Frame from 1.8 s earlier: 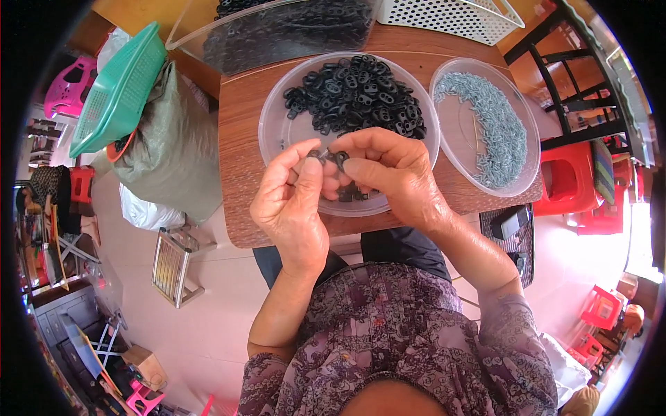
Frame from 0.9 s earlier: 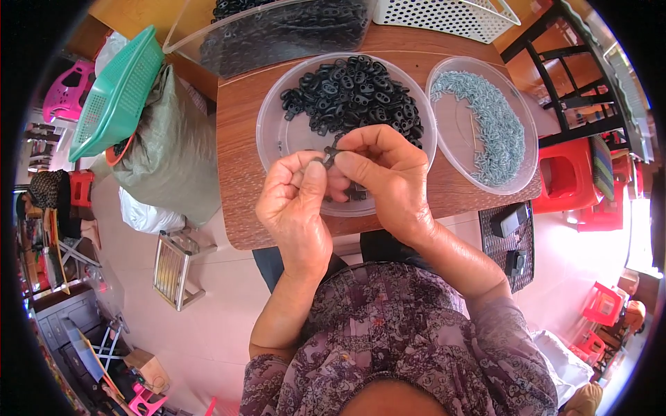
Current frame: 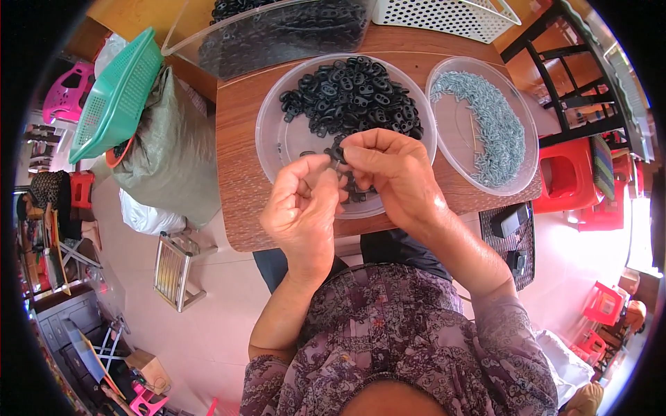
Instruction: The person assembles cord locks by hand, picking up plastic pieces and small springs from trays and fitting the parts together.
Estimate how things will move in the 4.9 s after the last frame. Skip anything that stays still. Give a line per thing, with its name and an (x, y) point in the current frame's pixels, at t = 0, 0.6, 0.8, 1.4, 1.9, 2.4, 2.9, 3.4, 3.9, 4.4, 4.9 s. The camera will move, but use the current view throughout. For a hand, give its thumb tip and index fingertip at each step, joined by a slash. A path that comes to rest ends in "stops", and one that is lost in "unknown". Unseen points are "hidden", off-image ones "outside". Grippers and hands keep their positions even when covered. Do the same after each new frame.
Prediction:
black oval cord lock housing: (338, 154) (333, 159) (332, 158) (335, 164) (338, 167) (337, 168) (341, 170) (340, 178) (339, 182) (352, 172) (445, 37)
left hand: (332, 173)/(324, 157) (330, 173)/(319, 154) (330, 171)/(319, 153) (334, 171)/(329, 148) (331, 175)/(330, 153) (330, 174)/(327, 149) (331, 180)/(331, 155) (329, 186)/(322, 162) (322, 192)/(322, 170) (336, 175)/(337, 162) (302, 162)/(308, 146)
right hand: (352, 150)/(348, 149) (348, 160)/(345, 155) (348, 160)/(345, 154) (350, 167)/(348, 156) (350, 181)/(346, 160) (348, 185)/(344, 162) (351, 190)/(352, 162) (347, 192)/(352, 166) (345, 188)/(350, 179) (365, 175)/(364, 161) (457, 38)/(454, 31)

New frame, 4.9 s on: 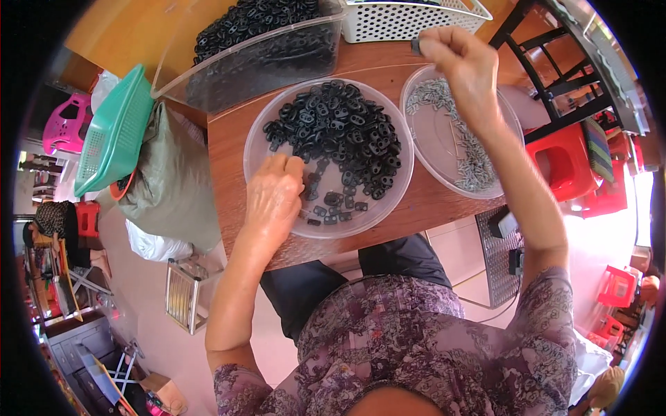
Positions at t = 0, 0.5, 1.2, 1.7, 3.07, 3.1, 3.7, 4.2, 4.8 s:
small black cord lock plunger: hidden hidden (324, 175) (346, 190) (345, 189) (345, 189) (347, 189) (338, 191) (326, 193)
left hand: (294, 185)/(297, 169) (309, 180)/(311, 162) (325, 175)/(324, 172) (342, 189)/(338, 181) (346, 193)/(344, 181) (345, 193)/(343, 180) (347, 196)/(342, 176) (341, 191)/(329, 181) (330, 195)/(316, 177)
right hand: (427, 46)/(425, 39) (431, 5)/outside (436, 134)/(433, 125) (432, 139)/(422, 134) (432, 144)/(437, 141) (432, 145)/(438, 143) (379, 179)/(372, 171) (353, 194)/(348, 185) (344, 200)/(339, 189)

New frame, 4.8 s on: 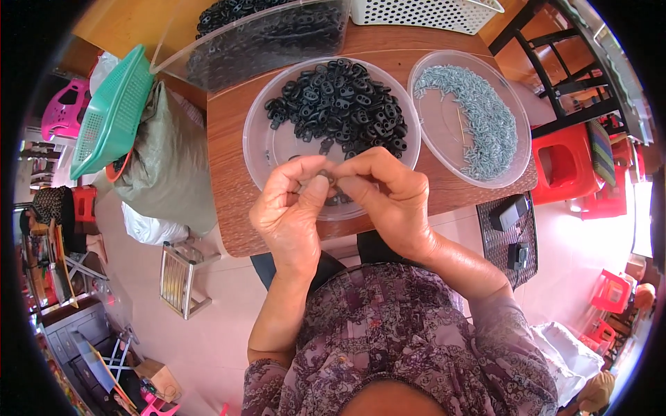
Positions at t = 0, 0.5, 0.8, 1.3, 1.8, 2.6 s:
left hand: (330, 177)/(315, 158) (334, 185)/(327, 167) (330, 185)/(326, 182) stops
right hand: (344, 183)/(339, 171) (349, 182)/(347, 163) stops

